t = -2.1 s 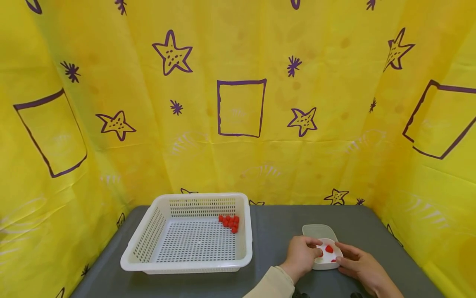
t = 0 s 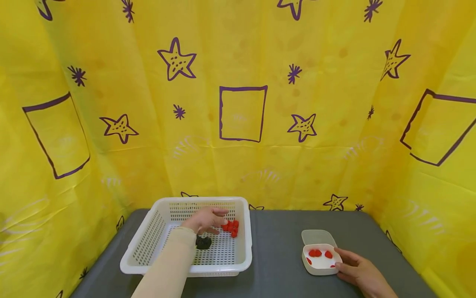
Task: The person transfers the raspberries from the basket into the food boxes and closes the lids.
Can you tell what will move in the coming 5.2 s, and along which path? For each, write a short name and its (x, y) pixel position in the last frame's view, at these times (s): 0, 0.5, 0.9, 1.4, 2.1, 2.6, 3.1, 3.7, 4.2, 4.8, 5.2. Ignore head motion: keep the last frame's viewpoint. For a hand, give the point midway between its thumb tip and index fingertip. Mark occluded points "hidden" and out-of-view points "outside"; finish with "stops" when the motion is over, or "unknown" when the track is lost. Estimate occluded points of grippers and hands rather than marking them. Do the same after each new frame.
red raspberry: hidden hidden hidden hidden hidden (222, 218) (232, 205) (278, 218) (309, 245) (321, 251) (324, 259)
left hand: (225, 219) (226, 223) (224, 222) (214, 226) (213, 225) (218, 220) (230, 208) (278, 221) (310, 249) (321, 256) (323, 253)

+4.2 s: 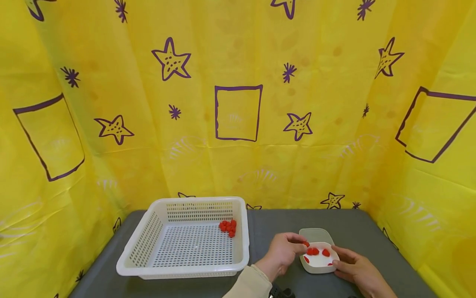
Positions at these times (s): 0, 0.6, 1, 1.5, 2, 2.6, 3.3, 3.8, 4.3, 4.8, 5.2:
red raspberry: (306, 244) (318, 250) (322, 258) (316, 257) stops
red raspberry: (222, 228) (222, 228) (222, 228) (222, 228) (222, 228) (222, 228) (222, 228) (222, 228) (223, 229) (219, 239) (219, 239)
left hand: (307, 248) (319, 255) (320, 252) (326, 247) (312, 201) (228, 187) (217, 221) (218, 226) stops

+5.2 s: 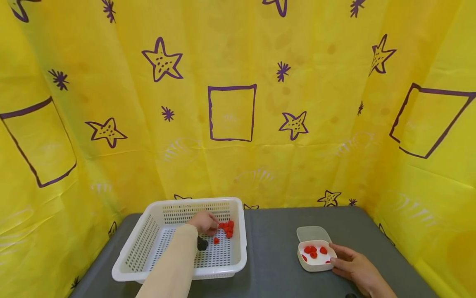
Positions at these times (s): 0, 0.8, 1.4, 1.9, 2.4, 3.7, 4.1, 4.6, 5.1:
red raspberry: (221, 225) (242, 199) (284, 210) (306, 238) (307, 250) (305, 255) stops
left hand: (214, 228) (240, 200) (284, 212) (306, 241) (310, 251) (257, 191) (215, 198) (213, 225) (211, 242)

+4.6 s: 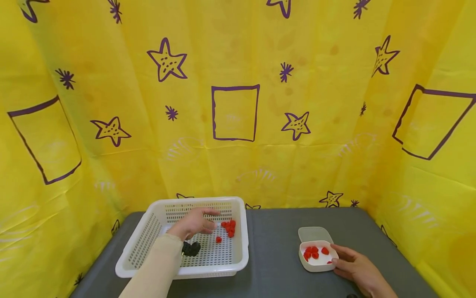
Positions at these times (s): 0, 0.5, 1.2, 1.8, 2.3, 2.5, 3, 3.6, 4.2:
red raspberry: (219, 239) (219, 239) (219, 241) (219, 239) (222, 224) (220, 220) (222, 209) (262, 205) (302, 236)
left hand: (216, 224) (213, 241) (217, 241) (216, 240) (217, 226) (217, 221) (220, 208) (261, 205) (302, 238)

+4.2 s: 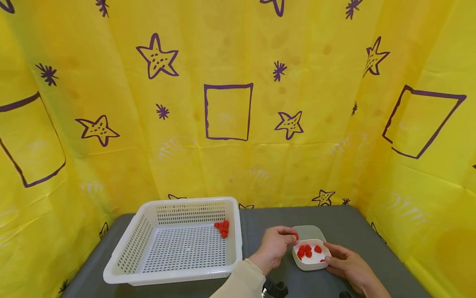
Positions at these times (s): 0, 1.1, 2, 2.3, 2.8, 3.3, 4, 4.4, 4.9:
red raspberry: (296, 236) (304, 249) stops
left hand: (296, 237) (308, 249) (222, 180) (210, 196) (209, 212) (210, 219) (214, 228) (214, 231) (213, 224)

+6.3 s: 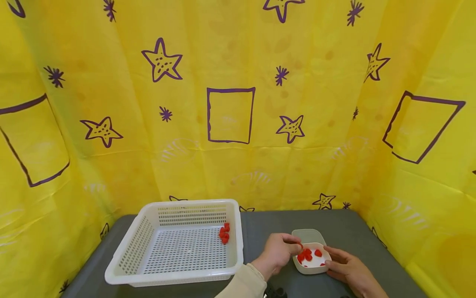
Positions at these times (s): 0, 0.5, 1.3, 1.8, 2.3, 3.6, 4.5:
red raspberry: (301, 247) (306, 250) (305, 263) stops
left hand: (302, 247) (307, 253) (309, 252) (310, 212) (230, 185) (221, 230) (217, 232)

